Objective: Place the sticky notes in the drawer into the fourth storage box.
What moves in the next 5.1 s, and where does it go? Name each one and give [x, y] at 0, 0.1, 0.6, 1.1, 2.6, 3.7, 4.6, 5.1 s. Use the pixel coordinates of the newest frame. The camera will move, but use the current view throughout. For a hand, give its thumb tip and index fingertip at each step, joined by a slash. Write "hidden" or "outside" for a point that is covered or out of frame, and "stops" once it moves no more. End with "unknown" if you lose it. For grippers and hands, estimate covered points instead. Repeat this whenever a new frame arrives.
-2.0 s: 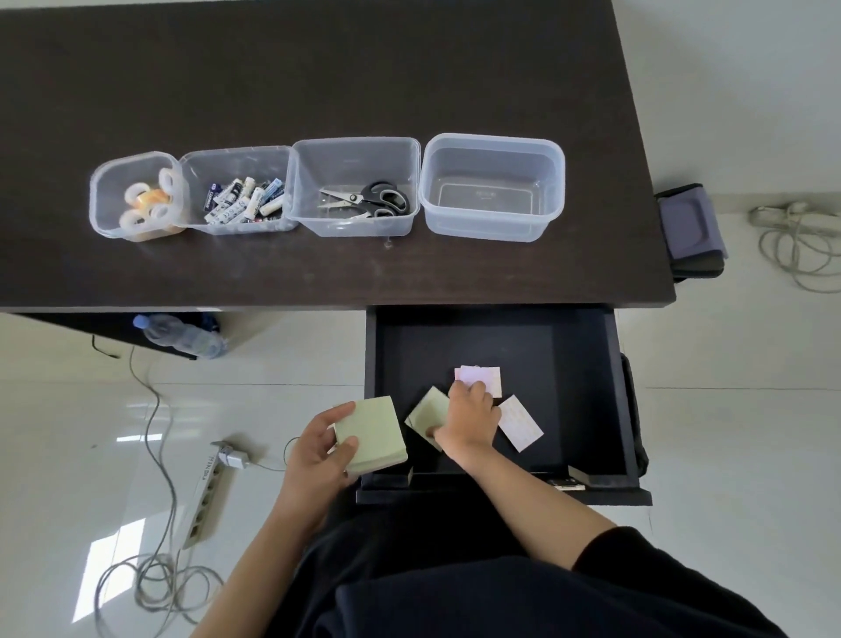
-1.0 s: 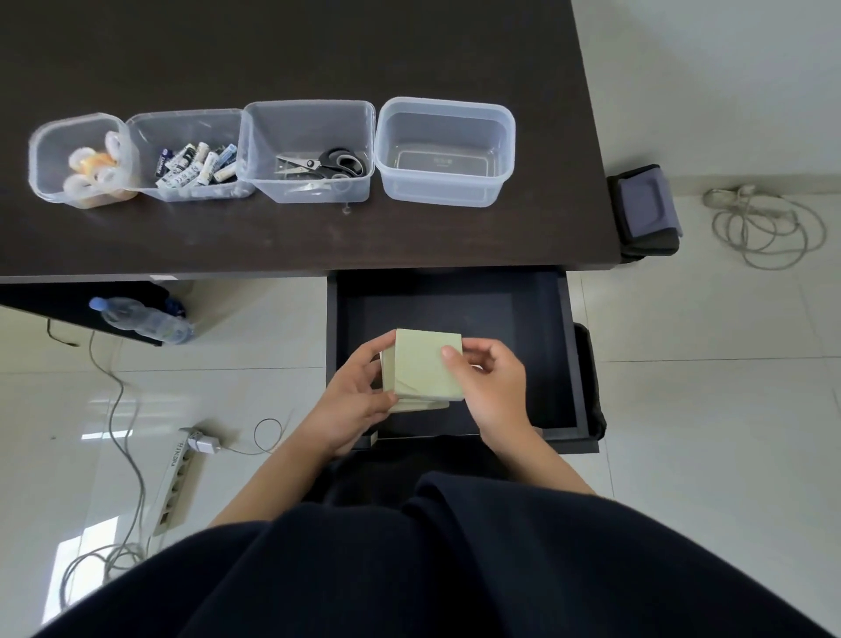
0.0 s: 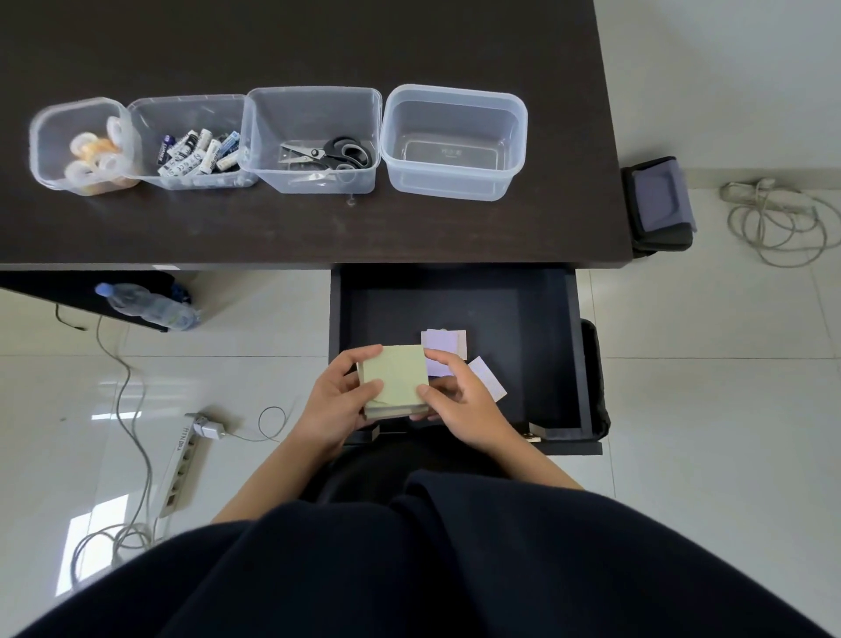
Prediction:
thick stack of green sticky notes: [394, 406] [385, 410] [367, 416] [367, 415] [390, 399] [378, 420] [394, 406] [395, 406]
green sticky note pad: [394, 375] [382, 379] [363, 387] [363, 386] [410, 367] [393, 393] hidden hidden
purple sticky note pad: [439, 346] [439, 346] [440, 352] [433, 354] [383, 366] [367, 390] [390, 390] [390, 397]
pale purple sticky note pad: [488, 379] [488, 379] [488, 379] [488, 379] [488, 379] [464, 383] [402, 359] [396, 365]
left hand: [382, 385]/[385, 353] [369, 393]/[371, 357] [354, 415]/[350, 365] [347, 414]/[350, 366] [382, 376]/[380, 337] [366, 402]/[360, 363] [386, 383]/[381, 342] [383, 386]/[377, 341]
right hand: [418, 388]/[419, 357] [433, 381]/[431, 360] [442, 370]/[456, 350] [443, 371]/[449, 362] [403, 384]/[401, 359] [468, 372]/[474, 371] [414, 384]/[417, 374] [404, 371]/[415, 345]

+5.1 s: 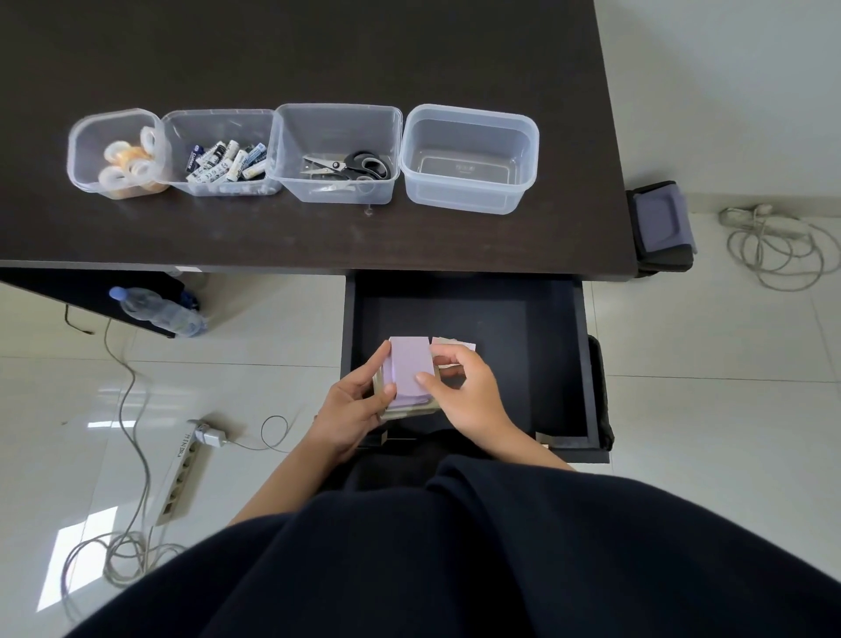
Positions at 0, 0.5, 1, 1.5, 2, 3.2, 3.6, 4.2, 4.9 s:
thick stack of green sticky notes: [407, 408] [409, 411] [397, 404] [389, 409] [386, 415] [415, 414] [410, 406] [411, 408] [416, 404]
green sticky note pad: hidden [431, 375] [419, 372] [406, 383] [404, 389] hidden hidden hidden hidden
pale purple sticky note pad: [411, 366] [404, 372] [393, 367] [382, 376] [380, 380] [410, 382] [408, 390] [407, 394] [399, 374]
pink sticky note pad: [455, 346] [455, 346] [455, 346] [452, 350] [445, 371] [421, 344] [408, 352] [414, 361] [421, 356]
left hand: [396, 388]/[391, 344] [398, 381]/[386, 338] [392, 386]/[385, 341] [378, 391]/[374, 347] [376, 396]/[372, 351] [408, 389]/[404, 353] [404, 381]/[397, 341] [409, 394]/[404, 345] [419, 396]/[409, 343]
right hand: [417, 373]/[428, 349] [410, 380]/[421, 358] [401, 376]/[409, 353] [452, 365]/[464, 339] [448, 381]/[454, 373] [424, 360]/[427, 349] [414, 376]/[413, 367] [407, 372]/[420, 346] [419, 373]/[428, 328]

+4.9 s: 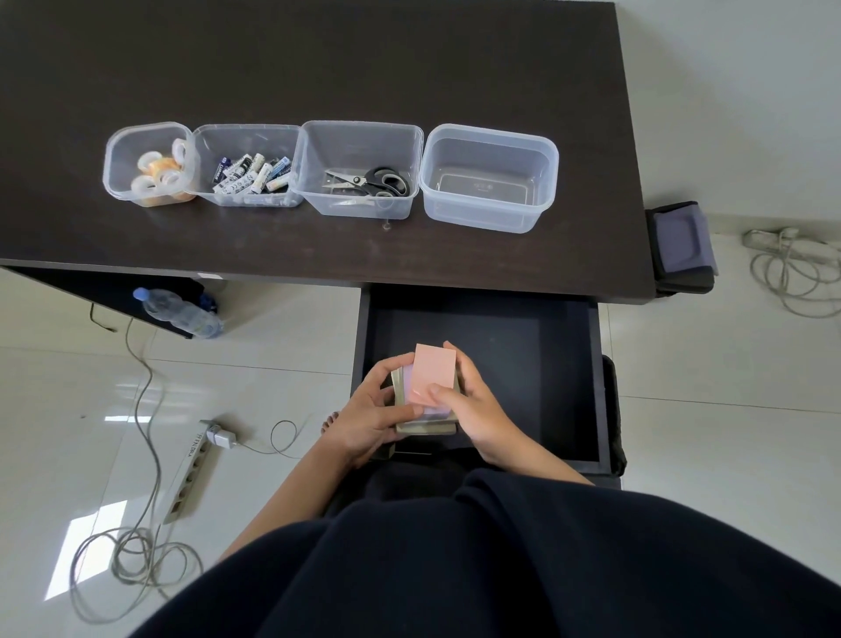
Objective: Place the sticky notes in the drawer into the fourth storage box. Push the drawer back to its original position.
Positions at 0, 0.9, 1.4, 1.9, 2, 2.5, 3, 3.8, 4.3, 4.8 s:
thick stack of green sticky notes: [426, 421] [435, 378] [462, 342] [480, 223] [486, 190] [466, 192] [465, 194] [457, 200] stops
pink sticky note pad: [432, 374] [432, 348] [436, 329] [481, 174] [488, 137] [451, 161] stops
left hand: [429, 413]/[421, 359] [425, 362]/[394, 314] [427, 319]/[402, 278] [458, 147]/[458, 140] [438, 122]/[438, 113] [432, 202]/[446, 121] [434, 199]/[444, 121] [439, 194]/[431, 116] [395, 231]/[388, 153] [393, 382]/[369, 322]
right hand: [429, 389]/[441, 344] [428, 365]/[470, 315] [430, 347]/[480, 285] [471, 194]/[492, 152] [481, 152]/[504, 114] [444, 169]/[465, 146] [446, 174]/[486, 153] [453, 172]/[471, 158] [457, 182]/[472, 146] [440, 329]/[448, 300]

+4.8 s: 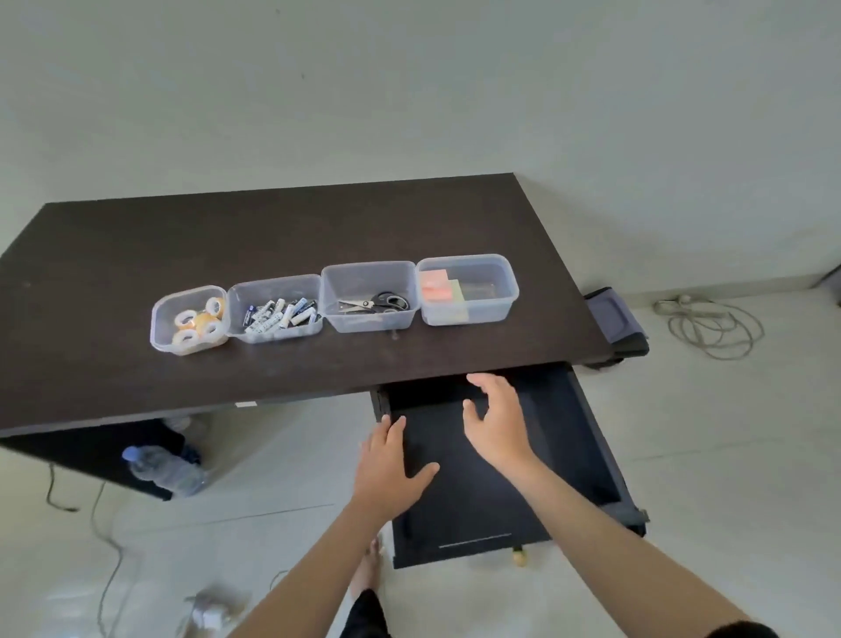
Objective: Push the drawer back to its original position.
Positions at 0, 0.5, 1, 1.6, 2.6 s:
black desk drawer: [506, 460] [491, 451] [498, 449] [483, 406] [456, 403]
left hand: [436, 458]/[401, 412] [426, 560]/[399, 534] [411, 552]/[400, 537] [397, 418]/[381, 396] [408, 385]/[377, 373]
right hand: [466, 402]/[466, 378] [497, 554]/[550, 535] [497, 543]/[560, 525] [467, 414]/[526, 411] [465, 386]/[498, 377]

